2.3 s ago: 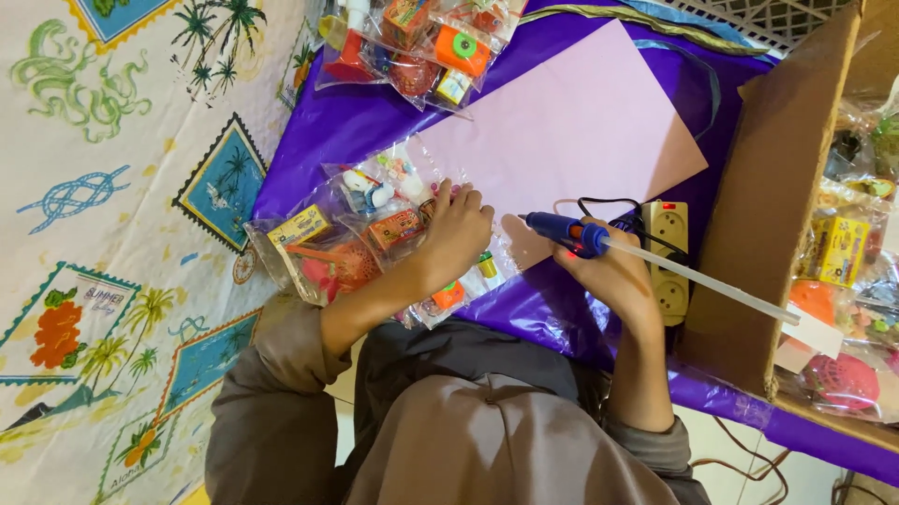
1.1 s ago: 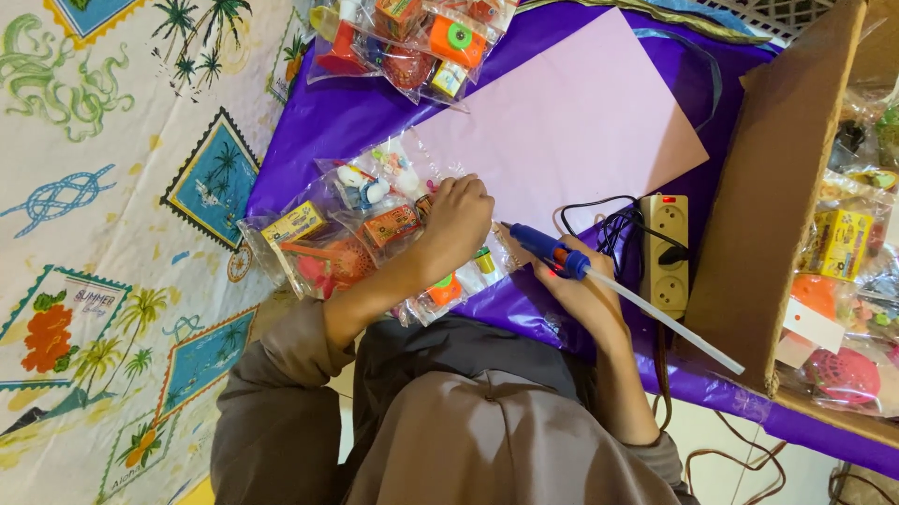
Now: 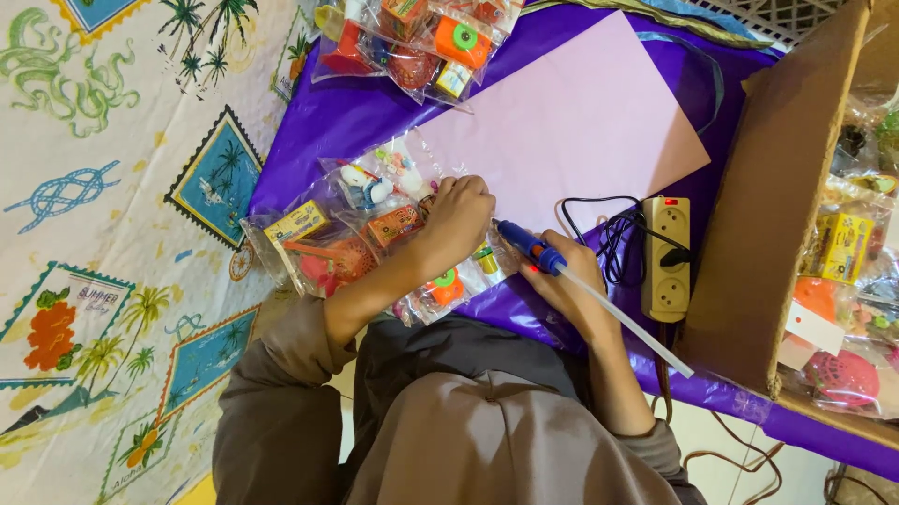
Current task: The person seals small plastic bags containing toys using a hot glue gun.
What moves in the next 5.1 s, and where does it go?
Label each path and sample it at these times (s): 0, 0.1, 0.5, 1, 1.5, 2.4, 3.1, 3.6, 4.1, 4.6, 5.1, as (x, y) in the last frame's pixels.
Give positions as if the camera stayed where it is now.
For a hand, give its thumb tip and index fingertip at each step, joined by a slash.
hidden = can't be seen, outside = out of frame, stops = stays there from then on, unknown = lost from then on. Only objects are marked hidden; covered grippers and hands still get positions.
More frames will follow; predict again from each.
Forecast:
blue hot glue gun: (532, 248) (532, 249) (532, 249) (525, 236) (573, 222) (555, 256) (536, 254) (566, 249) (570, 229) (559, 228) (564, 233)
left hand: (490, 211)/(488, 215) (489, 212)/(487, 216) (489, 214)/(489, 216) (486, 230)/(488, 222) (491, 238)/(488, 225) (487, 227)/(490, 219) (490, 226)/(489, 222) (490, 239)/(490, 229) (494, 236)/(495, 227) (478, 222)/(481, 205) (472, 208)/(469, 188)
right hand: (518, 266)/(539, 260) (519, 265)/(540, 259) (521, 266)/(541, 258) (524, 257)/(538, 245) (558, 242)/(573, 226) (542, 271)/(557, 267) (527, 276)/(542, 263) (549, 265)/(565, 259) (555, 246)/(574, 228) (589, 257)/(577, 223) (493, 246)/(486, 222)

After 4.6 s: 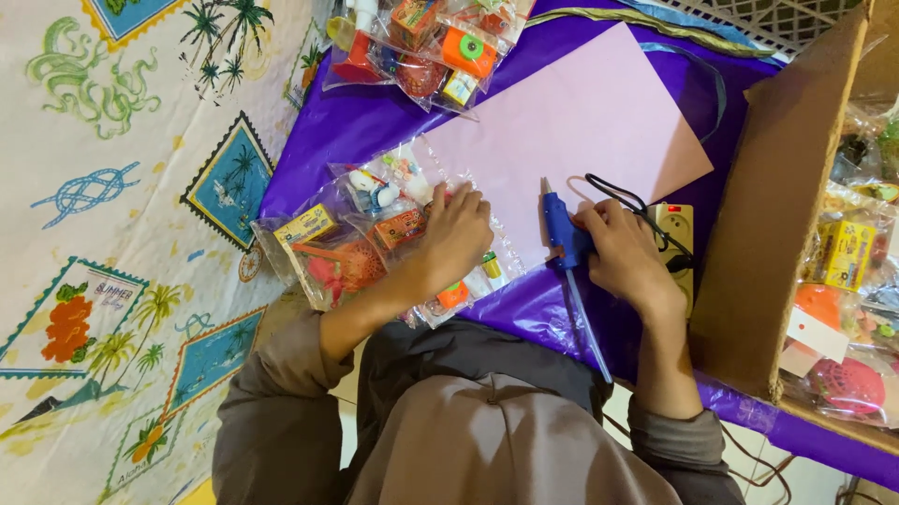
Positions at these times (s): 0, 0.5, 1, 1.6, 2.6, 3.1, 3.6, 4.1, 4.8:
left hand: (481, 225)/(485, 209) (476, 211)/(473, 192) (482, 211)/(476, 194) (482, 215)/(472, 201) (489, 214)/(470, 196) (493, 217)/(474, 196) (487, 214)/(471, 185) (509, 229)/(486, 199) (509, 230)/(491, 221)
right hand: (592, 260)/(580, 226) (497, 249)/(490, 226) (495, 262)/(489, 222) (489, 263)/(486, 229) (500, 251)/(494, 224) (505, 257)/(499, 227) (506, 255)/(499, 226) (509, 264)/(504, 240) (501, 262)/(505, 252)

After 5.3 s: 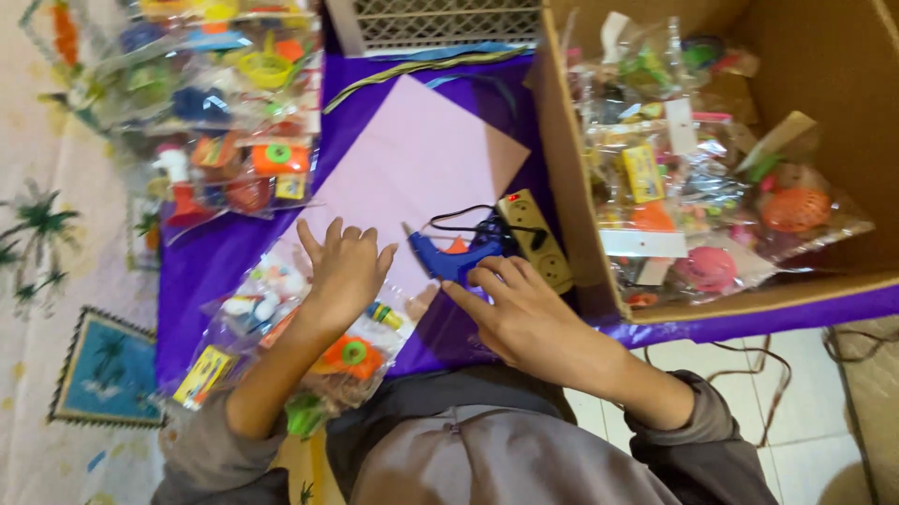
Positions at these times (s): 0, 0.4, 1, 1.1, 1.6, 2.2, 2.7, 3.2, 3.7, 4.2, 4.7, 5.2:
clear toy bag with pink mesh toy and white header: (709, 271) (709, 271) (675, 296) (674, 298) (659, 301) (682, 260) (477, 270) (395, 307) (429, 304) (439, 265) (436, 268) (388, 318)
left hand: (390, 249)/(370, 240) (583, 261)/(592, 212) (646, 311)/(615, 272) (654, 306)/(620, 272) (639, 293)/(614, 273) (626, 243)/(635, 208) (457, 266)/(480, 240) (393, 313)/(382, 283) (406, 320)/(400, 285) (416, 332)/(398, 280) (356, 314)/(300, 277) (359, 304)/(350, 280)
right hand: (485, 315)/(448, 283) (636, 274)/(624, 256) (682, 304)/(691, 307) (705, 320)/(707, 292) (702, 301)/(671, 279) (777, 254)/(738, 235) (486, 323)/(468, 305) (414, 301)/(400, 291) (420, 266)/(418, 261) (444, 224)/(450, 216) (438, 224)/(444, 224) (402, 273)/(382, 274)

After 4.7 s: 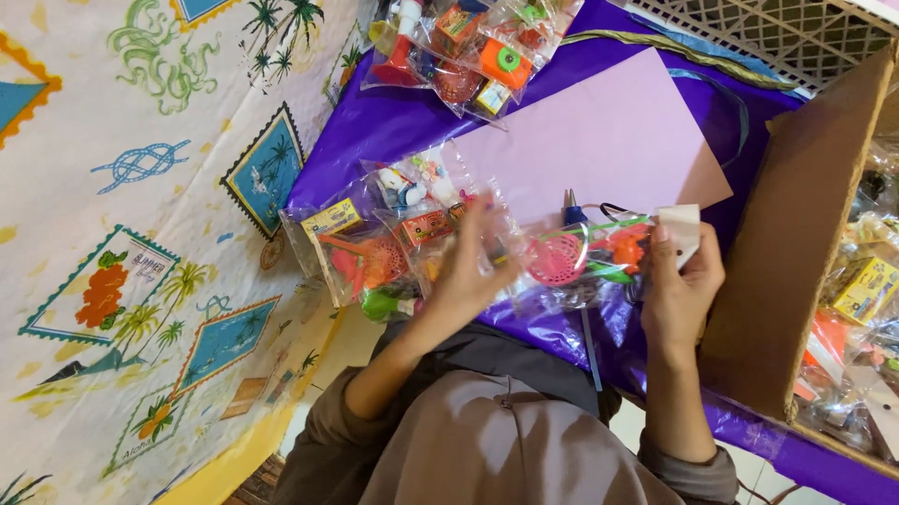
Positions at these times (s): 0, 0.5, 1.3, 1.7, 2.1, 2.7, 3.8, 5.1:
blue hot glue gun: (576, 220) (576, 220) (578, 246) (630, 231) (653, 224) (533, 187) (503, 176) (503, 179)
clear toy bag with pink mesh toy and white header: (590, 257) (522, 274) (403, 201) (418, 207) (418, 208) (408, 216) (414, 207) (415, 207)
left hand: (524, 258)/(490, 193) (528, 250)/(536, 225) (420, 145)/(407, 130) (454, 157)/(439, 147) (457, 170)/(454, 142) (435, 167)/(435, 152) (441, 182)/(450, 159) (440, 178)/(449, 155)
right hand: (658, 225)/(661, 228) (593, 250)/(567, 237) (604, 274)/(595, 235) (616, 264)/(614, 232) (628, 252)/(621, 234) (520, 208)/(527, 196) (507, 196)/(511, 181) (510, 206)/(512, 183)

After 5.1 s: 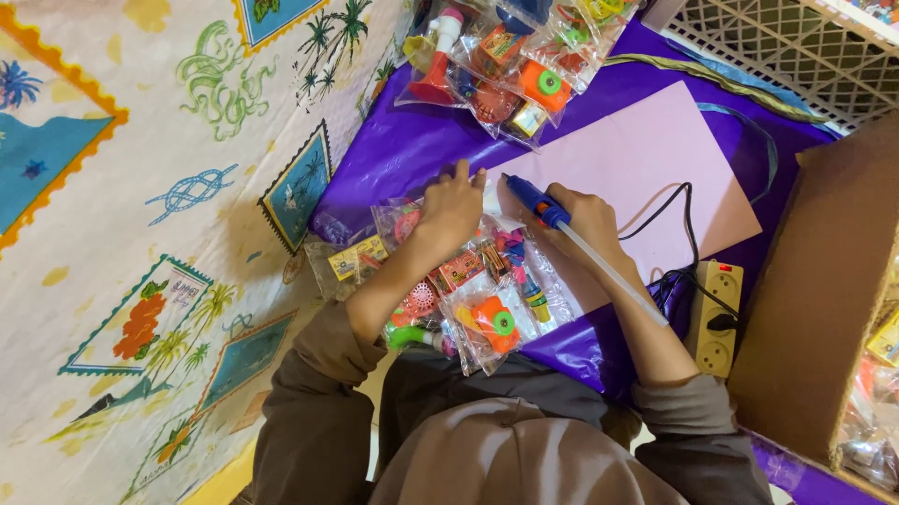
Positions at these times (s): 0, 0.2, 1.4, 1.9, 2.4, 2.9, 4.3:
blue hot glue gun: (538, 203) (539, 204) (561, 190) (548, 189) (543, 189) (547, 190) (571, 180)
left hand: (470, 197)/(479, 174) (471, 199)/(479, 174) (492, 184)/(494, 166) (490, 181)/(500, 167) (494, 168)/(491, 167) (502, 190)/(496, 180) (509, 202)/(502, 181)
right hand: (543, 231)/(546, 208) (538, 232)/(548, 208) (528, 220)/(534, 209) (529, 215)/(535, 204) (531, 214)/(536, 204) (532, 217)/(536, 207) (541, 187)/(542, 207)

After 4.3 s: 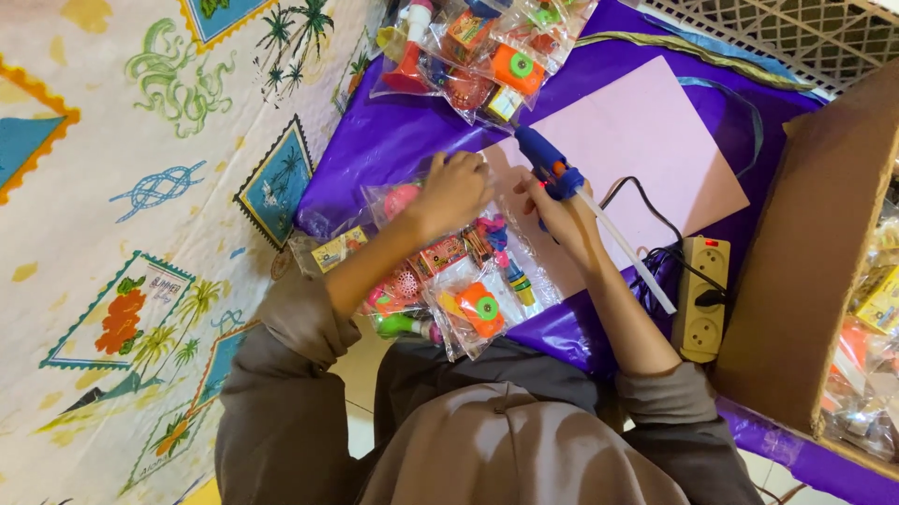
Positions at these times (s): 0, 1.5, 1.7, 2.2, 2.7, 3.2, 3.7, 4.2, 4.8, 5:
blue hot glue gun: (549, 164) (518, 192) (519, 192) (519, 191) (520, 190) (519, 185) (522, 164) (576, 195) (585, 211) (581, 210)
left hand: (493, 191)/(486, 171) (481, 152)/(471, 171) (482, 153)/(471, 171) (484, 154)/(473, 172) (484, 153)/(473, 171) (483, 154)/(473, 171) (486, 156)/(474, 171) (495, 187)/(485, 171) (500, 215)/(484, 172) (500, 215)/(485, 171)
right hand: (520, 173)/(523, 193) (514, 214)/(522, 207) (517, 216)/(525, 207) (520, 214)/(528, 207) (521, 215)/(528, 213) (517, 209)/(535, 213) (523, 197)/(544, 183) (562, 215)/(581, 222) (569, 230)/(588, 236) (564, 230)/(583, 233)

